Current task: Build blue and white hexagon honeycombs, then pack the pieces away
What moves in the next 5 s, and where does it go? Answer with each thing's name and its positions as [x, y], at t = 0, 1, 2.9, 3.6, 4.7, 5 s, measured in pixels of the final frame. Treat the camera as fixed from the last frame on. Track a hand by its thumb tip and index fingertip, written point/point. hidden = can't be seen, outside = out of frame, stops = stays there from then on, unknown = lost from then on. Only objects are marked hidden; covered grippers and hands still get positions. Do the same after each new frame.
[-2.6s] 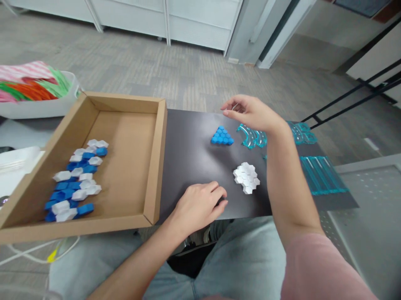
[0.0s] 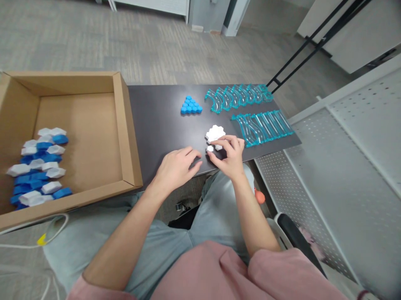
blue hexagon piece: [62, 193] [62, 193] [66, 191] [119, 126] [184, 89] [182, 97]
right hand: [208, 151]/[209, 144] [210, 147]/[212, 142] [69, 186]/[56, 198] [120, 133]/[112, 126] [184, 93]/[184, 89] [182, 100]/[182, 96]

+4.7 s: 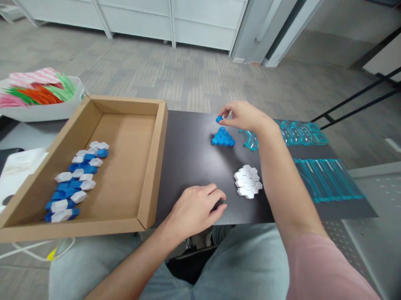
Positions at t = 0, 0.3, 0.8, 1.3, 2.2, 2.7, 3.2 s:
blue hexagon piece: [219, 119] [215, 126] stops
right hand: [218, 123]/[219, 119] [215, 129]/[215, 124] stops

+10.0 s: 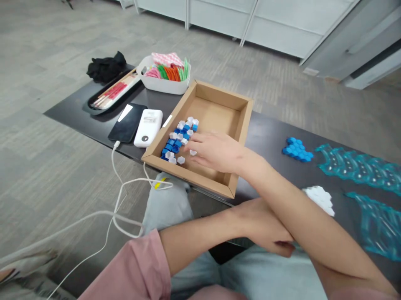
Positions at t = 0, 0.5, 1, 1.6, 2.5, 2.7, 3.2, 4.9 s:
blue hexagon piece: hidden hidden [193, 134] [334, 131] [303, 148] [303, 149] [302, 148] hidden
right hand: [193, 156]/[187, 154] [180, 150]/[176, 146] [192, 140]/[192, 137] [330, 133]/[330, 128] [308, 142]/[302, 144] [306, 144]/[306, 146] [308, 144]/[305, 147] [207, 147]/[203, 147]

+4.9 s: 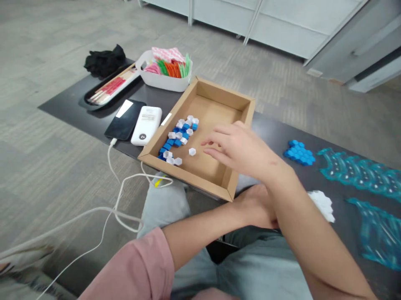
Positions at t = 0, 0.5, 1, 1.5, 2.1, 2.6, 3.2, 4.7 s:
blue hexagon piece: [178, 142] [179, 141] [226, 124] [326, 152] [344, 145] [332, 145] [325, 143] [327, 148]
right hand: [206, 148]/[203, 147] [183, 143]/[179, 139] [224, 132]/[227, 119] [332, 152]/[310, 144] [344, 144]/[334, 140] [332, 141]/[328, 140] [334, 137]/[322, 137] [330, 143]/[322, 144]

